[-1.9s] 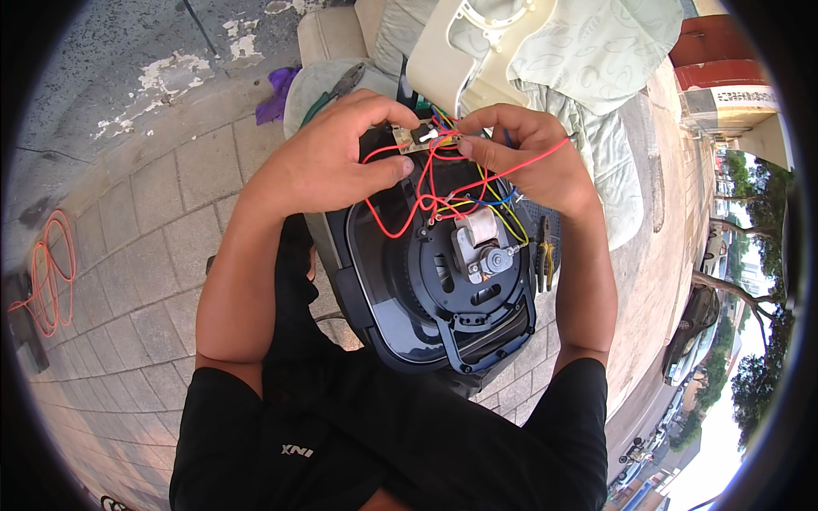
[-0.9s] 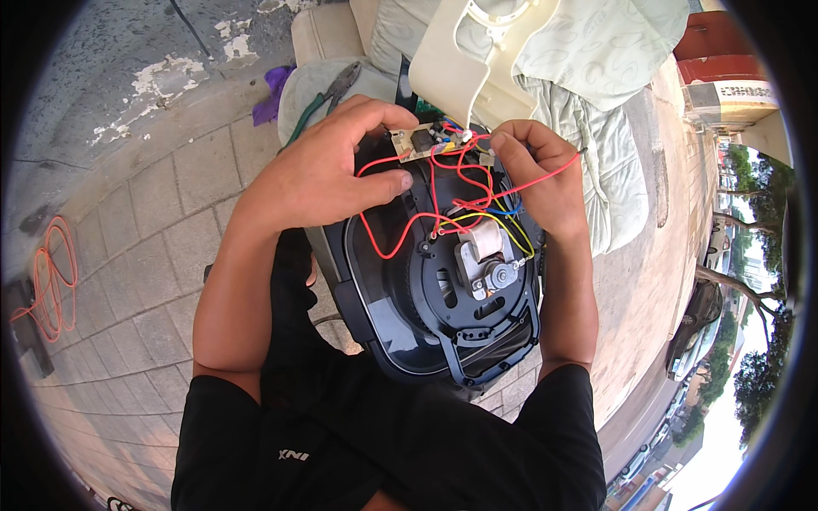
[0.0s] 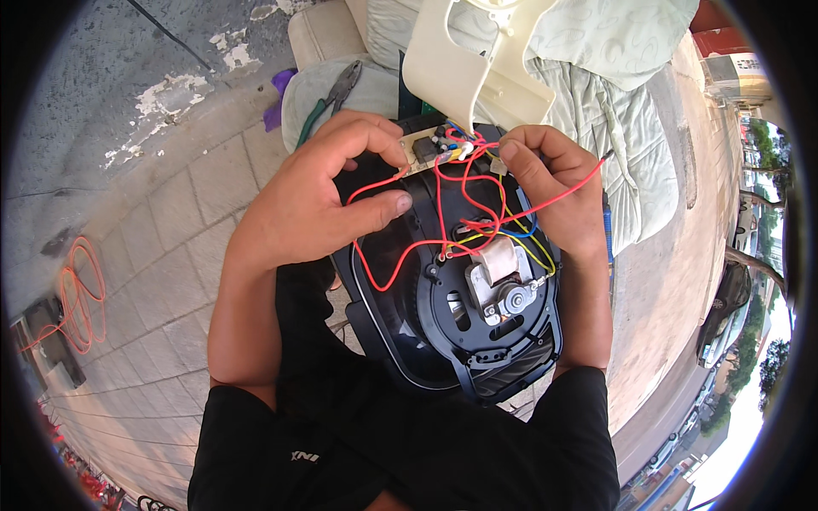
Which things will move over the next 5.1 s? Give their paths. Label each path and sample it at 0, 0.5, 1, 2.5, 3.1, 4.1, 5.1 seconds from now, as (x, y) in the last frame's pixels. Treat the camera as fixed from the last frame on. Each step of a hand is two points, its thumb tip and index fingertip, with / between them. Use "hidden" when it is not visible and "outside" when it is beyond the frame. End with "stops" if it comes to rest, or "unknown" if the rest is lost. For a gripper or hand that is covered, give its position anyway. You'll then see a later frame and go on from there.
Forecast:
small beige circuit board: (432, 149) (422, 155) (431, 164) (422, 162) (418, 161) (415, 158) (419, 154)
left hand: (398, 204)/(398, 162) (385, 228)/(378, 203) (393, 242)/(385, 217) (399, 228)/(385, 208) (396, 224)/(385, 207) (369, 214)/(363, 212) (370, 197)/(372, 200)
right hand: (506, 146)/(503, 150) (508, 152)/(506, 153) (518, 163)/(515, 158) (505, 162)/(506, 162) (504, 158)/(501, 159) (496, 168)/(496, 161) (495, 169)/(492, 163)

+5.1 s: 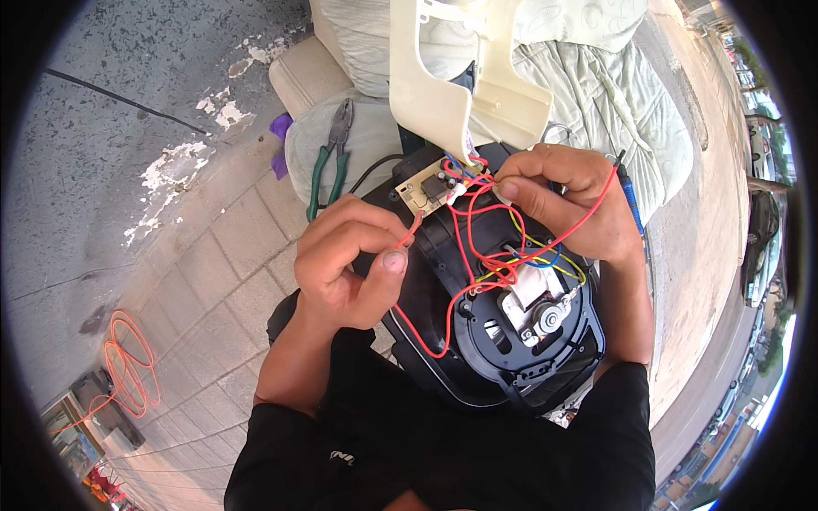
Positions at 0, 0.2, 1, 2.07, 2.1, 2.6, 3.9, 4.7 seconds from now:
small beige circuit board: (431, 188) (448, 186) (451, 187) (417, 192) (418, 192) (419, 170) (457, 179) hidden
red wires: (470, 262) (491, 260) (498, 255) (460, 272) (460, 271) (453, 238) (475, 252) (493, 264)
blue wire: (547, 262) (547, 262) (547, 262) (547, 262) (547, 262) (562, 241) (579, 263) (579, 263)
left hand: (394, 249)/(396, 248) (393, 231)/(389, 230) (403, 194)/(422, 167) (390, 197)/(410, 170) (390, 196)/(410, 170) (349, 148)/(365, 129) (471, 193)/(471, 171) (477, 193)/(477, 168)
right hand: (509, 189)/(504, 182) (515, 183)/(512, 181) (517, 198)/(515, 186) (503, 201)/(494, 181) (504, 199)/(496, 179) (570, 181)/(542, 169) (530, 191)/(523, 165) (516, 180)/(514, 167)

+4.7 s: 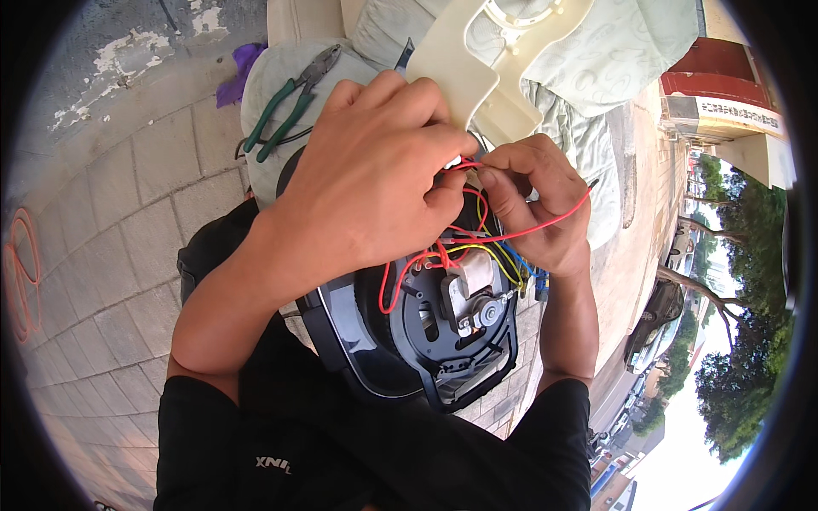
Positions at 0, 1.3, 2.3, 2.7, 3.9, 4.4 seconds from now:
cream plastic housing frame: (492, 64) (492, 64) (491, 61) (483, 67) (480, 76) (480, 76)
red wires: (441, 248) (428, 227) (410, 228) (412, 233) (419, 232) (427, 230)
left hand: (447, 174)/(457, 150) (455, 149)/(459, 136) (443, 155)/(446, 146) (445, 155)/(448, 146) (450, 146)/(453, 140) (455, 146)/(457, 142)
right hand: (486, 177)/(488, 165) (489, 160)/(489, 145) (533, 50)/(530, 65) (538, 51)/(533, 66) (486, 152)/(486, 135) (483, 146)/(476, 143)

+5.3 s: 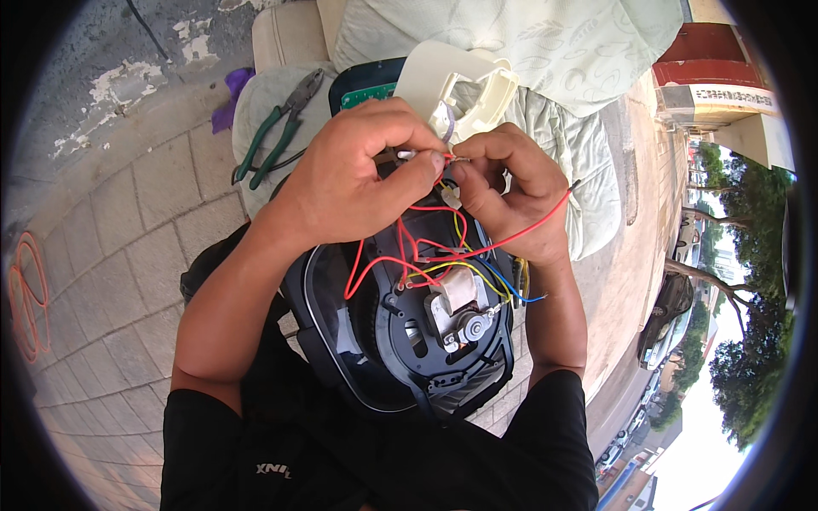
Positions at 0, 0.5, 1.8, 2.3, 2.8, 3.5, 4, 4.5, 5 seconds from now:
right hand: (459, 173)/(458, 156) (467, 166)/(467, 157) (469, 166)/(460, 152) (466, 173)/(468, 156) (468, 167)/(474, 158) (466, 169)/(474, 160) (466, 178)/(471, 152) (465, 174)/(474, 164) (473, 176)/(476, 159)

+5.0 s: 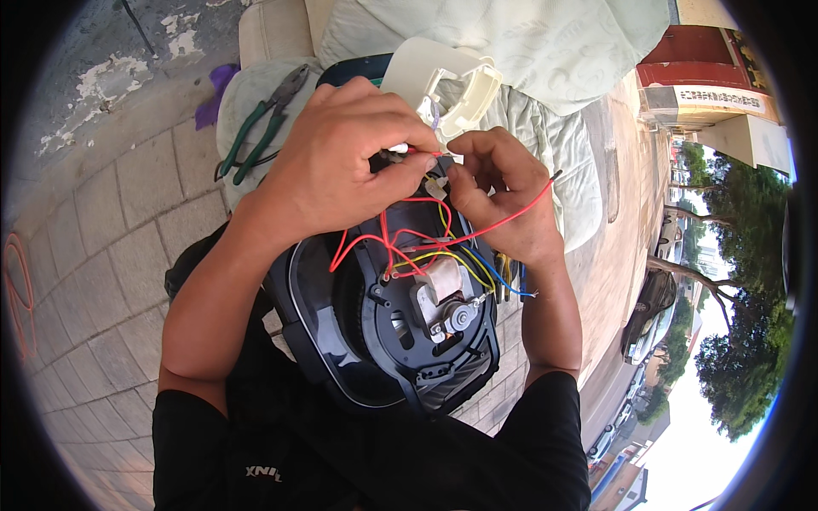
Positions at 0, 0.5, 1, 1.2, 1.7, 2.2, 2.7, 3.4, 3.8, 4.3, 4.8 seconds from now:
red wires: (390, 240) (399, 241) (404, 242) (405, 245) (433, 236) (415, 236) stops
blue wire: (496, 277) (496, 277) (496, 277) (496, 277) (496, 277) (496, 277) (502, 266) (516, 310) (515, 315) (470, 256) hidden
left hand: (416, 162)/(420, 152) (416, 161)/(423, 149) (406, 158)/(415, 147) (403, 155)/(408, 146) (377, 135)/(381, 112) (312, 66)/(340, 51) (305, 88)/(329, 25) (489, 297)/(501, 296) (484, 298)/(502, 300) (469, 273)/(476, 257) (433, 191)/(437, 163)
right hand: (456, 170)/(459, 154) (518, 210)/(516, 203) (502, 279)/(502, 273) (497, 289)/(497, 283) (481, 282)/(482, 276) (499, 279)/(506, 263) (514, 278)/(519, 261) (519, 317)/(527, 293) (509, 321)/(519, 310) (552, 350)/(542, 343) outside

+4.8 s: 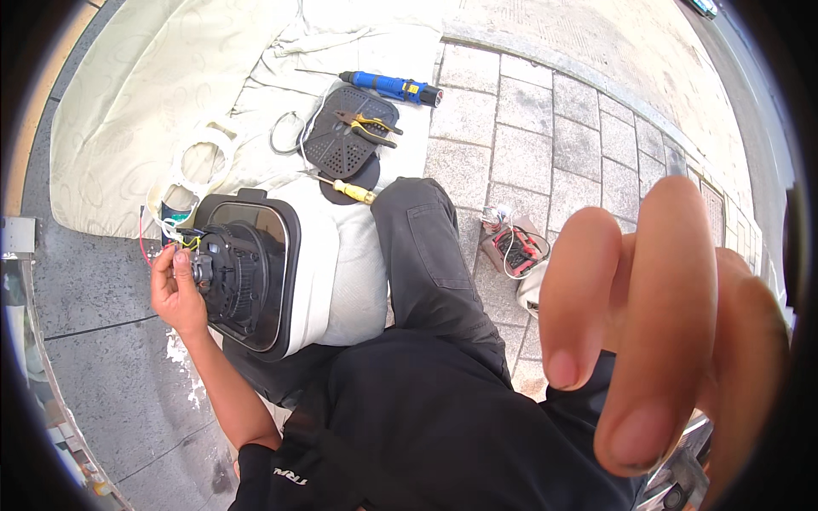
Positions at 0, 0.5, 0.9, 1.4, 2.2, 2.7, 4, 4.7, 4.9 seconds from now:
left hand: (179, 258)/(174, 249) (164, 263)/(159, 254) (159, 264)/(155, 255) (165, 241)/(161, 232) (184, 408)/(173, 402) (207, 436)/(207, 432) (243, 368)/(233, 366) (249, 386)/(240, 384) (250, 386)/(240, 382)
right hand: (651, 468)/(616, 477) (682, 452)/(657, 456) (703, 418)/(677, 423) (558, 356)/(547, 362) (488, 275)/(488, 266) (416, 272)/(415, 266) (321, 277)/(329, 273) (467, 250)/(475, 256) (513, 272)/(517, 282)

